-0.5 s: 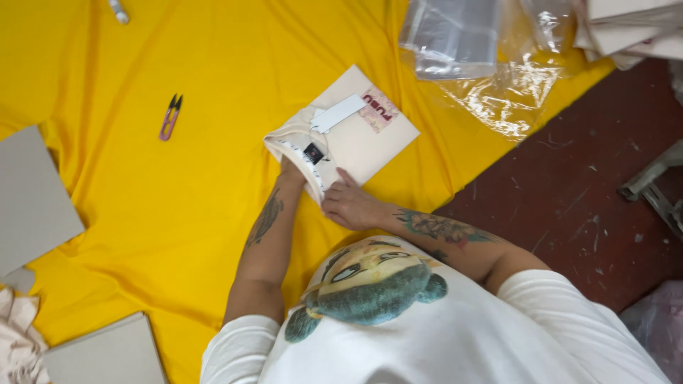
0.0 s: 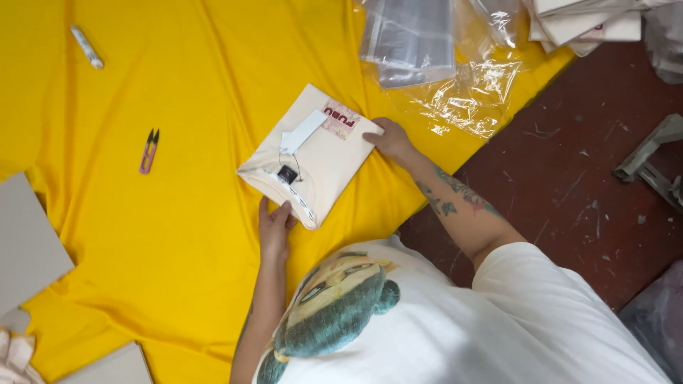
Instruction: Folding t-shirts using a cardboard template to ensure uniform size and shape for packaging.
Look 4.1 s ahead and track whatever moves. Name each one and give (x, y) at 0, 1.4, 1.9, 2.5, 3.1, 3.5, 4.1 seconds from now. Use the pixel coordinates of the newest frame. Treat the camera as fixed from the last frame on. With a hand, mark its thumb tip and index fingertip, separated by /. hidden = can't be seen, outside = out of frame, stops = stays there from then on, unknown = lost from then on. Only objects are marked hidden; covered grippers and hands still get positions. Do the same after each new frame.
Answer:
folded cream FUBU t-shirt: (309, 155) (296, 182) (303, 176) (295, 179) (271, 152) (281, 173) (287, 172)
left hand: (285, 202)/(264, 197) (250, 137)/(242, 132) (245, 130)/(246, 114) (236, 194)/(224, 197) (221, 216)/(208, 216) (241, 247)/(236, 236) (244, 175)/(245, 163)
right hand: (362, 132)/(371, 119) (302, 233)/(285, 208) (302, 232)/(286, 206) (309, 153)/(319, 145) (327, 136)/(319, 129) (349, 202)/(331, 186) (342, 206)/(333, 204)

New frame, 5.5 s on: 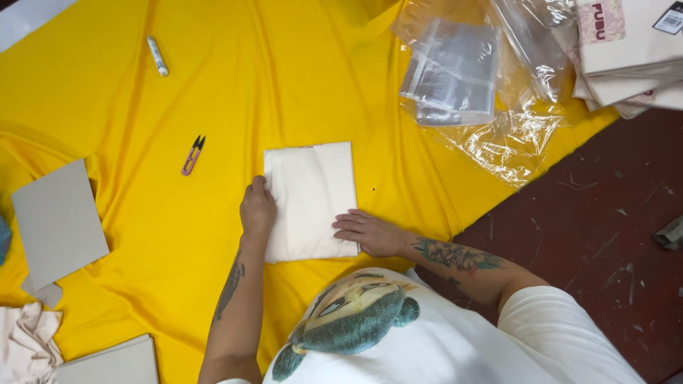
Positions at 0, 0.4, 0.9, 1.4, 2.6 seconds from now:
left hand: (263, 192)/(263, 183) (270, 202)/(268, 200) (268, 194)/(269, 196) (271, 198)/(272, 203) (260, 198)/(257, 201)
right hand: (360, 237)/(334, 235) (363, 233)/(341, 231) (350, 232)/(345, 219) (349, 217)/(343, 216) (351, 234)/(340, 217)

